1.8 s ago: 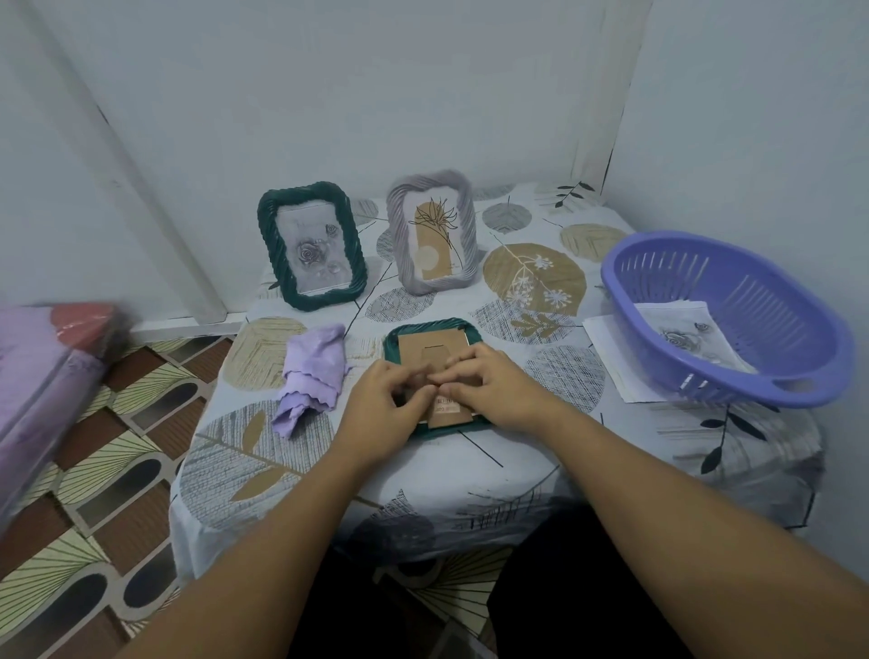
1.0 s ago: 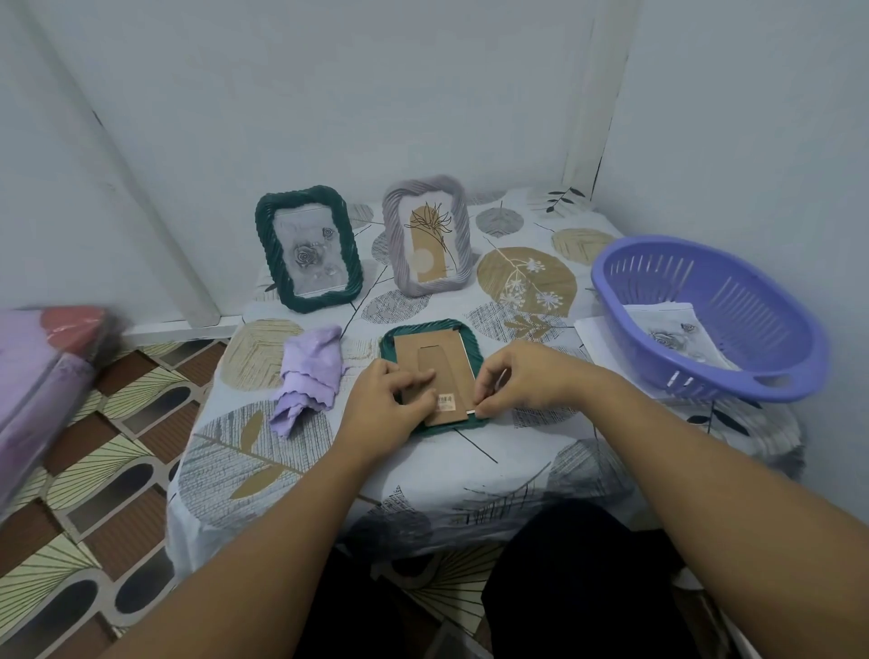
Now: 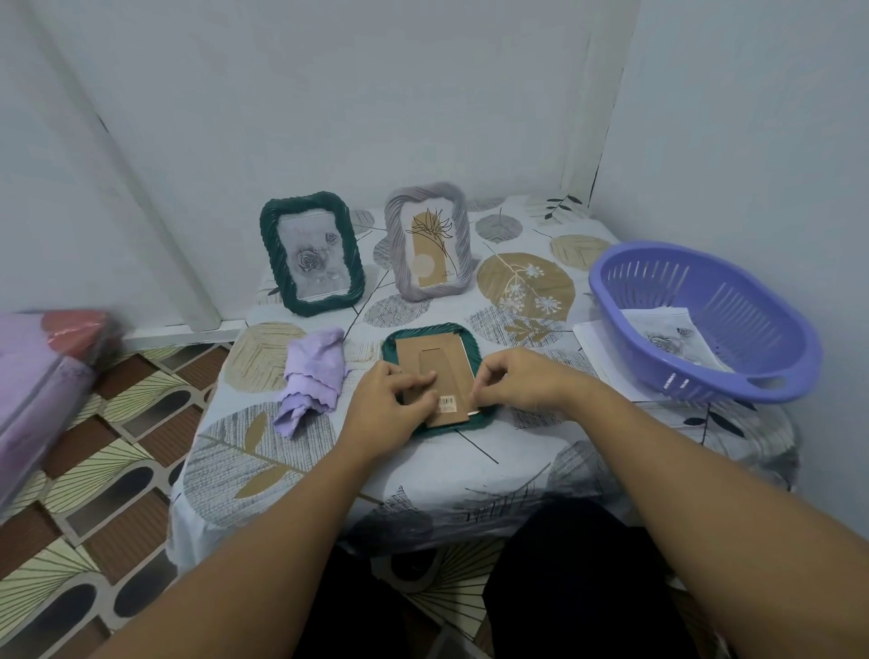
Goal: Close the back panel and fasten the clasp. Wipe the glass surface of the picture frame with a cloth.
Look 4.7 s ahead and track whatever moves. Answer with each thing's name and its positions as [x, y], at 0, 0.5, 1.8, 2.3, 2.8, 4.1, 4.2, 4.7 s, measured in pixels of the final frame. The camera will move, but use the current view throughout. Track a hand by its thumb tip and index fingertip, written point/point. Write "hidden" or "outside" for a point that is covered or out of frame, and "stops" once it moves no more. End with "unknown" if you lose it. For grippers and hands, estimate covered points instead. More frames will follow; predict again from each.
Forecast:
green picture frame with cat drawing: [436, 378] [434, 379] [435, 362] [429, 358] [433, 372] [425, 384] [425, 384] [422, 368]
lilac cleaning cloth: [311, 379] [311, 379] [311, 379] [311, 379] [306, 378] [475, 351] [475, 350] [483, 348]
left hand: [436, 392]/[435, 372] [404, 362]/[394, 380] [381, 352]/[389, 360] [390, 360]/[388, 353] [354, 340]/[334, 321] [381, 353]/[372, 372] [392, 354]/[385, 379] [390, 357]/[391, 348]
right hand: [471, 405]/[478, 399] [419, 364]/[445, 353] [477, 356]/[468, 357] [471, 344]/[453, 348] [467, 349]/[457, 358] [482, 338]/[475, 344] [483, 336]/[476, 343] [485, 333]/[479, 337]

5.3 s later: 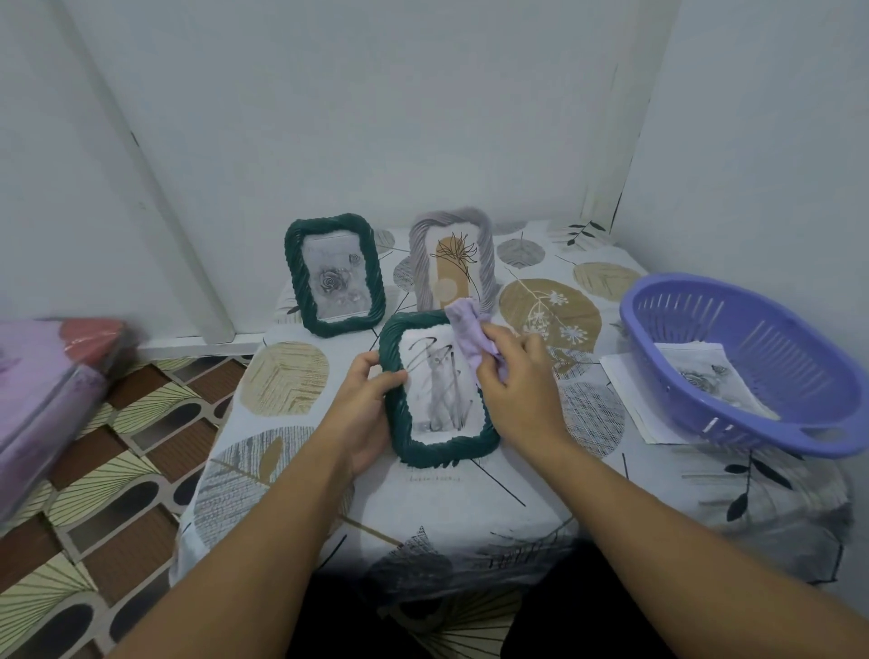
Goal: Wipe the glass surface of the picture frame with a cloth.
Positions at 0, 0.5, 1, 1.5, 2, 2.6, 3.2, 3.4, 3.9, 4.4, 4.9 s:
lilac cleaning cloth: [472, 334] [459, 327] [442, 338] [458, 322] [427, 341] [443, 324] [452, 321] [441, 338] [461, 328] [439, 347] [439, 345]
left hand: [408, 379]/[403, 361] [415, 373]/[427, 339] [414, 384]/[423, 350] stops
right hand: [484, 352]/[479, 323] [461, 341]/[454, 322] [438, 357]/[433, 340] [453, 333]/[454, 327] [419, 365]/[423, 357] [433, 339]/[438, 333] [445, 336]/[448, 332] [436, 358]/[439, 352] [453, 344]/[458, 341] [432, 373]/[438, 365] [431, 367]/[438, 360]

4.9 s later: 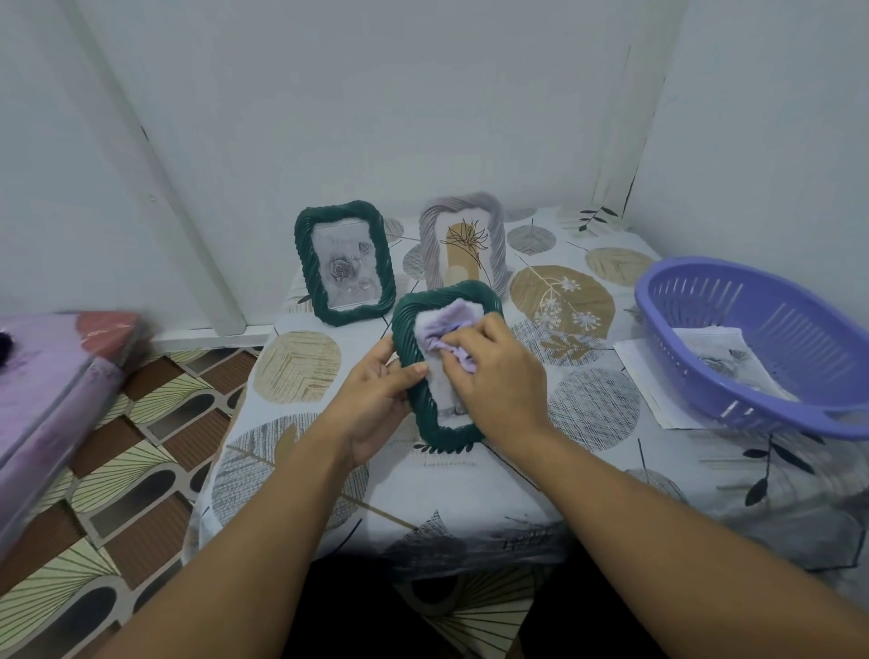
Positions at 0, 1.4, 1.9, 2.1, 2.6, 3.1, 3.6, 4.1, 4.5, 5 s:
lilac cleaning cloth: [451, 330] [442, 336] [446, 328] [442, 346] [466, 328] [486, 319] [473, 358] [463, 361] [470, 350] [457, 368]
right hand: [444, 352]/[451, 346] [439, 366]/[444, 362] [440, 354]/[444, 345] [437, 376]/[441, 370] [457, 350]/[462, 342] [477, 337]/[479, 328] [459, 378]/[466, 372] [459, 381]/[465, 378] [461, 372]/[468, 369] [449, 396]/[454, 389]

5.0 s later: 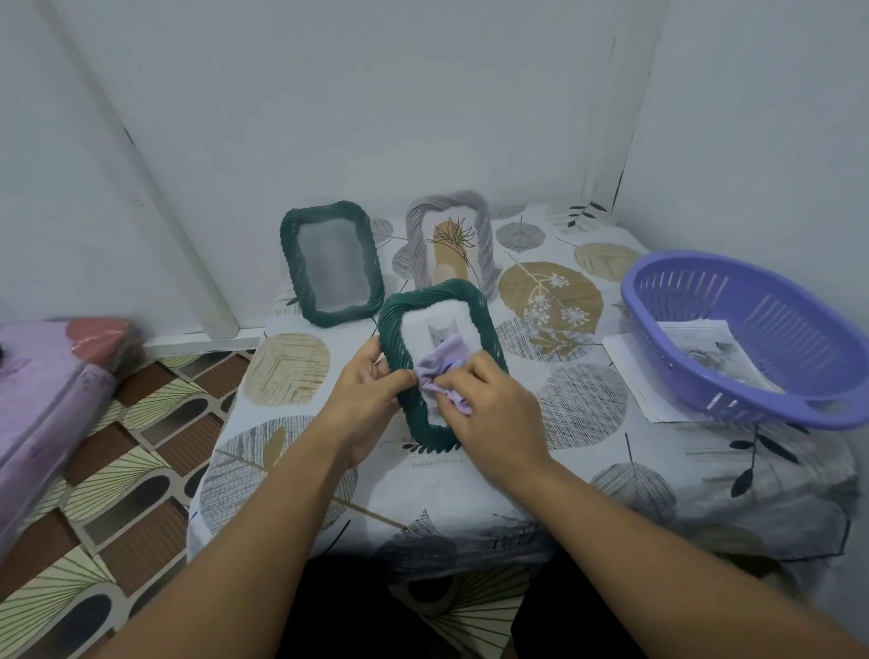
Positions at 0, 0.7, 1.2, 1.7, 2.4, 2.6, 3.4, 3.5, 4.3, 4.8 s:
lilac cleaning cloth: [444, 367] [501, 334] [466, 365] [459, 381] [458, 386] [464, 375] [455, 385] [465, 375] [467, 382] [505, 370]
right hand: [436, 394]/[442, 388] [490, 349]/[494, 347] [458, 391]/[461, 384] [458, 407]/[461, 400] [458, 409]/[461, 402] [457, 399]/[460, 393] [454, 412]/[459, 406] [462, 396]/[465, 391] [462, 405]/[466, 401] [500, 387]/[502, 384]

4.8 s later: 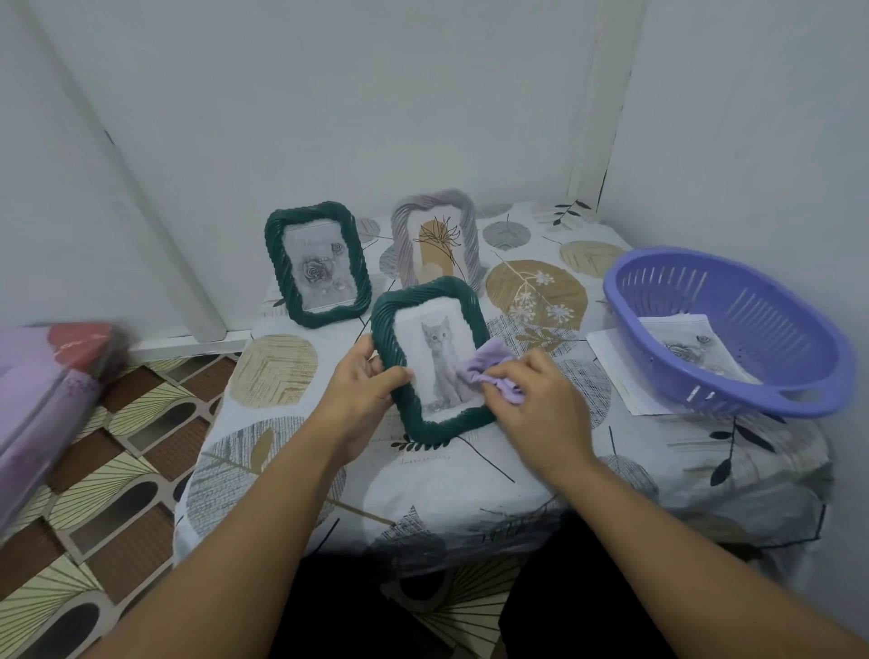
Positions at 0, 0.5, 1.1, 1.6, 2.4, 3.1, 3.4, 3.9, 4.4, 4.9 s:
green picture frame with cat drawing: [434, 361] [435, 362] [436, 361] [436, 361] [445, 380] [445, 380] [446, 379] [444, 365] [454, 350] [453, 329]
lilac cleaning cloth: [490, 367] [486, 376] [467, 389] [481, 361] [420, 374] [329, 406] [307, 370] stops
left hand: [411, 377]/[412, 338] [410, 378]/[412, 339] [412, 377]/[414, 341] [413, 377]/[415, 341] [413, 322]/[408, 342] [332, 341]/[323, 337] [410, 362]/[382, 373] [408, 343]/[397, 361] [420, 304]/[429, 334] [433, 297]/[439, 306]
right hand: [486, 384]/[488, 382] [479, 396]/[482, 393] [462, 409]/[465, 406] [474, 377]/[476, 371] [423, 348]/[423, 338] [479, 364]/[490, 357] [478, 367]/[485, 362] [479, 372]/[487, 351] [493, 359]/[488, 344] [496, 346]/[490, 331]

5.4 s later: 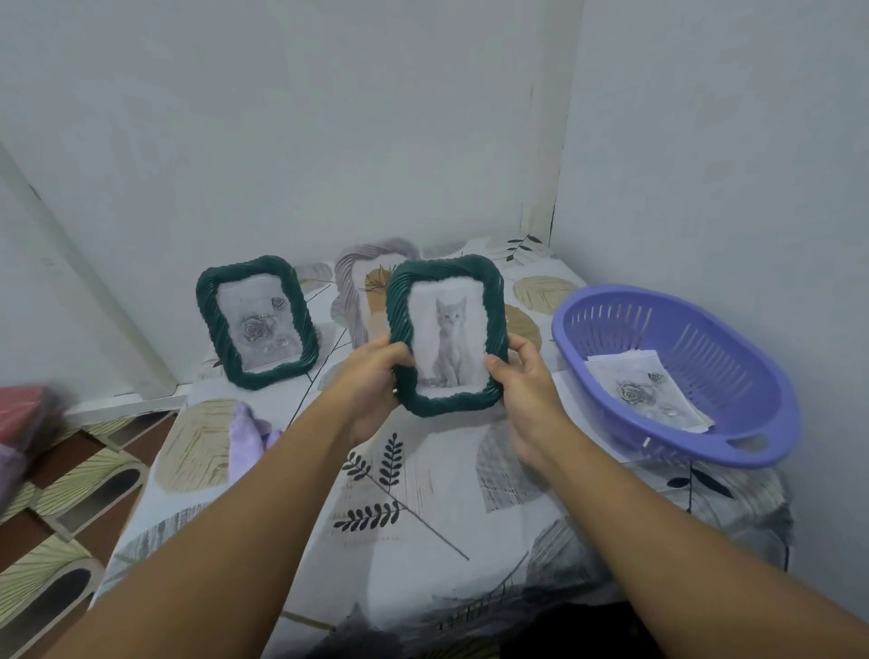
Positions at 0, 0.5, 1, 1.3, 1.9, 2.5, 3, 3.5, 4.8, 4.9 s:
green picture frame with cat drawing: [447, 334] [479, 320] [482, 298] [476, 275] [501, 270] [502, 280] stops
purple plastic basket: [675, 376] [675, 376] [675, 376] [675, 376] [675, 376] [675, 376] [675, 376] [675, 376] [657, 371] [659, 373]
left hand: [412, 370]/[423, 352] [462, 335]/[455, 338] [466, 305]/[459, 302] [460, 285]/[456, 282] [484, 283]/[486, 273] [495, 295]/[493, 291] [485, 272]/[453, 263] [530, 382]/[525, 393] [581, 423]/[584, 417] [579, 420]/[570, 418]
right hand: [487, 360]/[488, 336] [512, 336]/[516, 309] [502, 320]/[530, 291] [525, 289]/[539, 263] [538, 264]/[544, 254] [541, 269]/[546, 268] [550, 269]/[556, 256] [631, 320]/[628, 311] [682, 379]/[691, 350] [698, 361]/[740, 330]

